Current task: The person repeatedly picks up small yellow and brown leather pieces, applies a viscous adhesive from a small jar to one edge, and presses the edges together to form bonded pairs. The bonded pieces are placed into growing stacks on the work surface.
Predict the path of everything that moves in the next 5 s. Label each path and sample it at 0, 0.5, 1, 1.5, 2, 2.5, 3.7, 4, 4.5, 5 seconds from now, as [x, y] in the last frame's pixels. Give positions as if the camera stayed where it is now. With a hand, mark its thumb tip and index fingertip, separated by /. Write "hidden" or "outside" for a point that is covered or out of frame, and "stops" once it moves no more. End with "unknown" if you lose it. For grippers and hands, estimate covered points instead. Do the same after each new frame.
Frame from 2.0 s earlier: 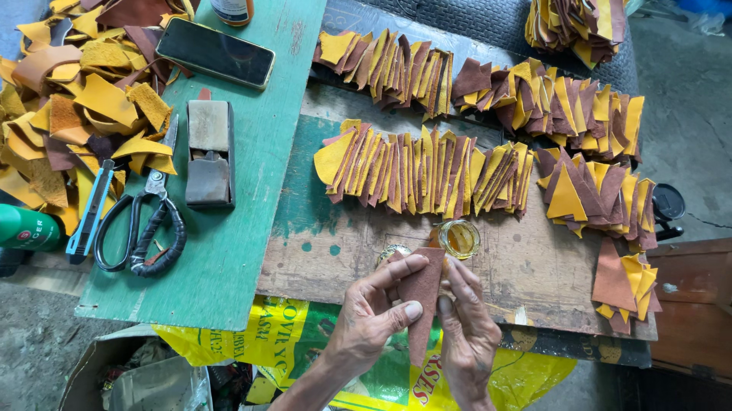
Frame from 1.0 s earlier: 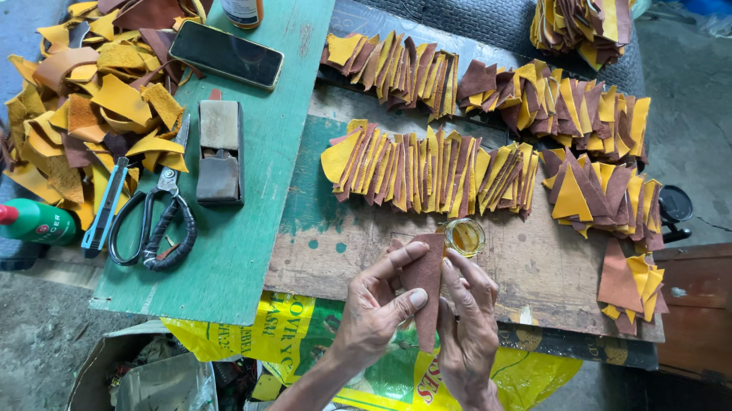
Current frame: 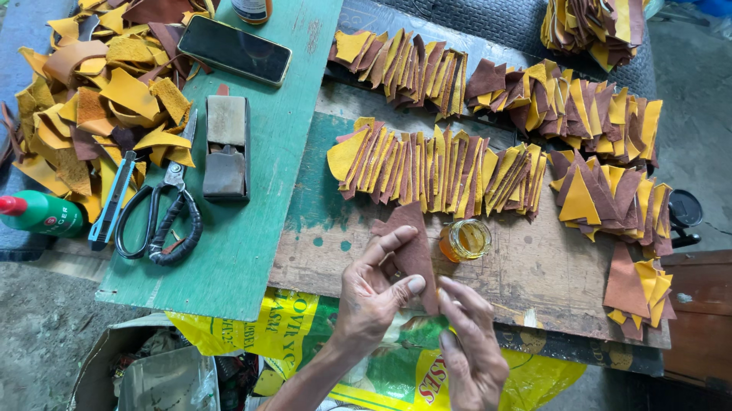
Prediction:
brown leather piece: [411, 251] [403, 246] [402, 246] [332, 150] [347, 151] [357, 154] [347, 152] stops
yellow triangular leather piece: [579, 201] [579, 201] [579, 201] [579, 201] [579, 201] [579, 201] [596, 211] [456, 282] [442, 309] [441, 305]
left hand: [423, 281]/[412, 231] [417, 273]/[401, 225] [416, 275]/[400, 227] [331, 159]/[332, 143] [347, 152]/[350, 140] [350, 161]/[352, 150] [347, 178]/[344, 162] [435, 319]/[465, 300] [444, 320]/[447, 289] [445, 323]/[446, 282]
right hand: [445, 333]/[446, 295] [443, 326]/[439, 298] [446, 319]/[439, 292] [501, 267]/[481, 254] [499, 263]/[476, 256] [510, 264]/[487, 261] [602, 230]/[659, 198] [483, 315]/[507, 247] [461, 313]/[472, 278] [464, 321]/[470, 285]

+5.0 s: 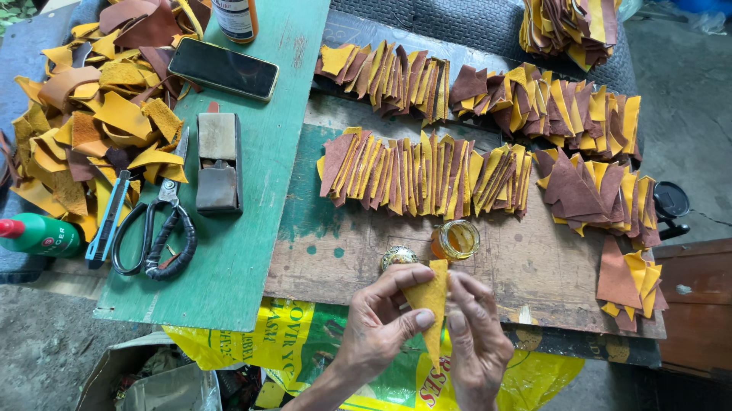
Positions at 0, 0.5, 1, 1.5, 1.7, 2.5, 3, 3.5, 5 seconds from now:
yellow triangular leather piece: [430, 301] [432, 303] [429, 287] [427, 285] [425, 284] [416, 272] [415, 266] [437, 278] [426, 313]
left hand: [432, 318]/[432, 278] [434, 320]/[437, 282] [431, 314]/[428, 263] [430, 315]/[427, 260] [430, 311]/[425, 257] [420, 304]/[418, 259] [423, 299]/[416, 250] [445, 314]/[436, 262] [442, 355]/[424, 295]
right hand: [453, 316]/[457, 281] [457, 315]/[459, 269] [454, 337]/[449, 293] [453, 329]/[449, 294] [462, 329]/[455, 300] [491, 256]/[470, 249] [436, 332]/[438, 285] [446, 342]/[460, 308] outside/[478, 391]

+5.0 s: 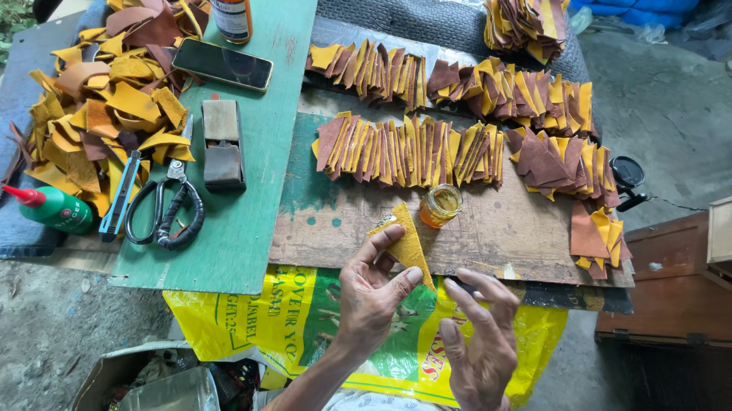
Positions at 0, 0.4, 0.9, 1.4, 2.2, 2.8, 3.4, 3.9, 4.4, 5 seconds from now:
yellow triangular leather piece: [406, 242] [391, 239] [336, 195] [366, 140] [331, 147] stops
brown triangular leather piece: [542, 161] [542, 161] [542, 161] [542, 161] [542, 161] [535, 157] [535, 159] [494, 184] [392, 225] [393, 226]
left hand: [421, 273]/[405, 231] [406, 268]/[385, 229] [340, 218]/[333, 191] [360, 151]/[363, 131] [331, 157]/[334, 147] [318, 146]/[314, 128] [316, 149]/[312, 130] [409, 196]/[397, 173] [400, 227]/[395, 206] [400, 235]/[397, 209]
right hand: [439, 320]/[450, 288] [432, 324]/[428, 284] [410, 309]/[403, 280] [484, 266]/[486, 245] [571, 174]/[581, 153] [538, 174]/[559, 135] [542, 171]/[562, 135] [523, 193]/[556, 166] [473, 216]/[448, 200] [478, 219]/[458, 214]

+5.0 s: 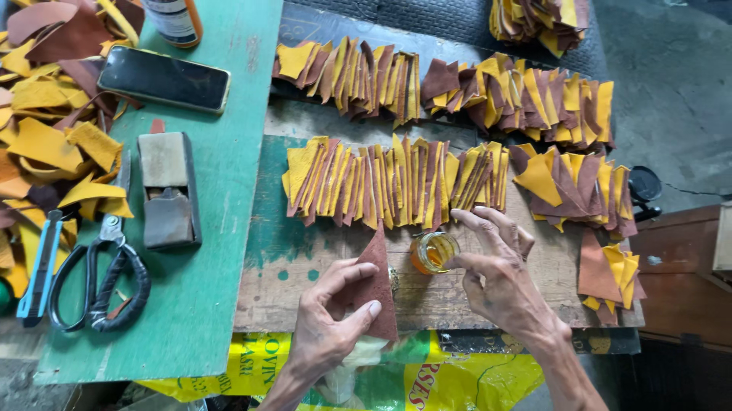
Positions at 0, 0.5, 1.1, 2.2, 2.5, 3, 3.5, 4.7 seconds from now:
brown triangular leather piece: [369, 291] [368, 293] [382, 295] [376, 293] [368, 282] [355, 273] [368, 286] [386, 302]
left hand: [377, 306]/[374, 271] [377, 309]/[374, 266] [391, 317]/[389, 265] [387, 309]/[385, 257] [386, 305]/[372, 247] [374, 293]/[357, 238] [378, 314]/[373, 253] [396, 335]/[397, 270]
right hand: [473, 276]/[450, 269] [466, 276]/[444, 266] [415, 306]/[416, 263] [414, 329]/[407, 282] [404, 341]/[398, 297] [403, 344]/[398, 318] [411, 338]/[396, 285] [423, 302]/[419, 245]

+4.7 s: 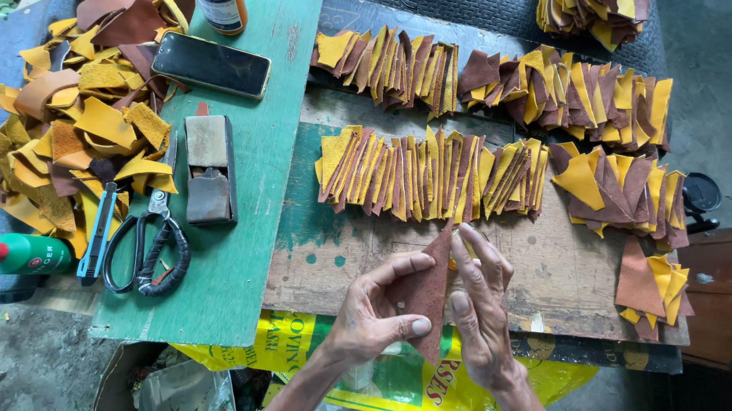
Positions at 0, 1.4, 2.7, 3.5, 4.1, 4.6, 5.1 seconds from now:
brown triangular leather piece: [421, 292] [325, 163] stops
yellow four-sided leather piece: [579, 180] [579, 180] [591, 168] [523, 238] [419, 302] [419, 300] [411, 286]
left hand: [428, 327]/[431, 263] [319, 172]/[328, 146] [319, 166]/[322, 138] [435, 270]/[453, 261] [423, 299]/[423, 273] [434, 322]/[434, 275] [424, 304]/[420, 257]
right hand: [458, 297]/[457, 239] [497, 274]/[473, 266] [583, 190]/[619, 144] [539, 254]/[568, 203] [443, 300]/[453, 263] [452, 296]/[458, 259] [446, 320]/[440, 281]

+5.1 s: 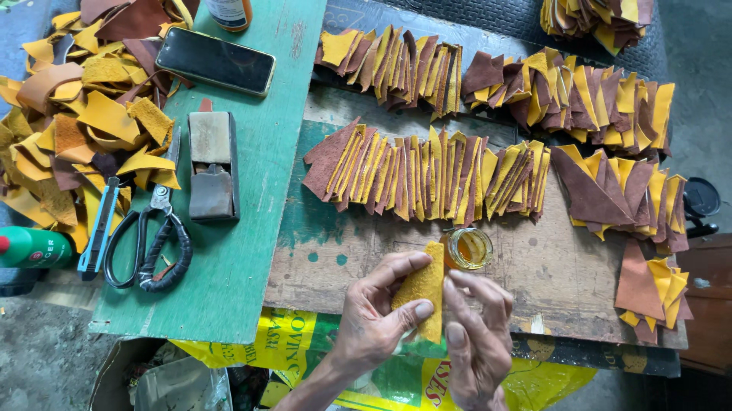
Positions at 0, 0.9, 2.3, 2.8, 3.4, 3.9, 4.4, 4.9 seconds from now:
yellow four-sided leather piece: [422, 290] [412, 270] [407, 259] [403, 253] [428, 288] [315, 157] [324, 164] [324, 159]
left hand: [431, 308]/[427, 260] [426, 294]/[413, 241] [422, 283]/[406, 231] [417, 274]/[399, 225] [437, 313]/[432, 255] [324, 172]/[317, 143] [320, 175]/[327, 152] [322, 172]/[327, 150]
right hand: [453, 324]/[447, 285] [438, 329]/[442, 296] [470, 335]/[437, 282] [462, 338]/[439, 297] [468, 296]/[457, 236] [522, 332]/[504, 299] [511, 330]/[495, 301] [522, 327]/[509, 301]

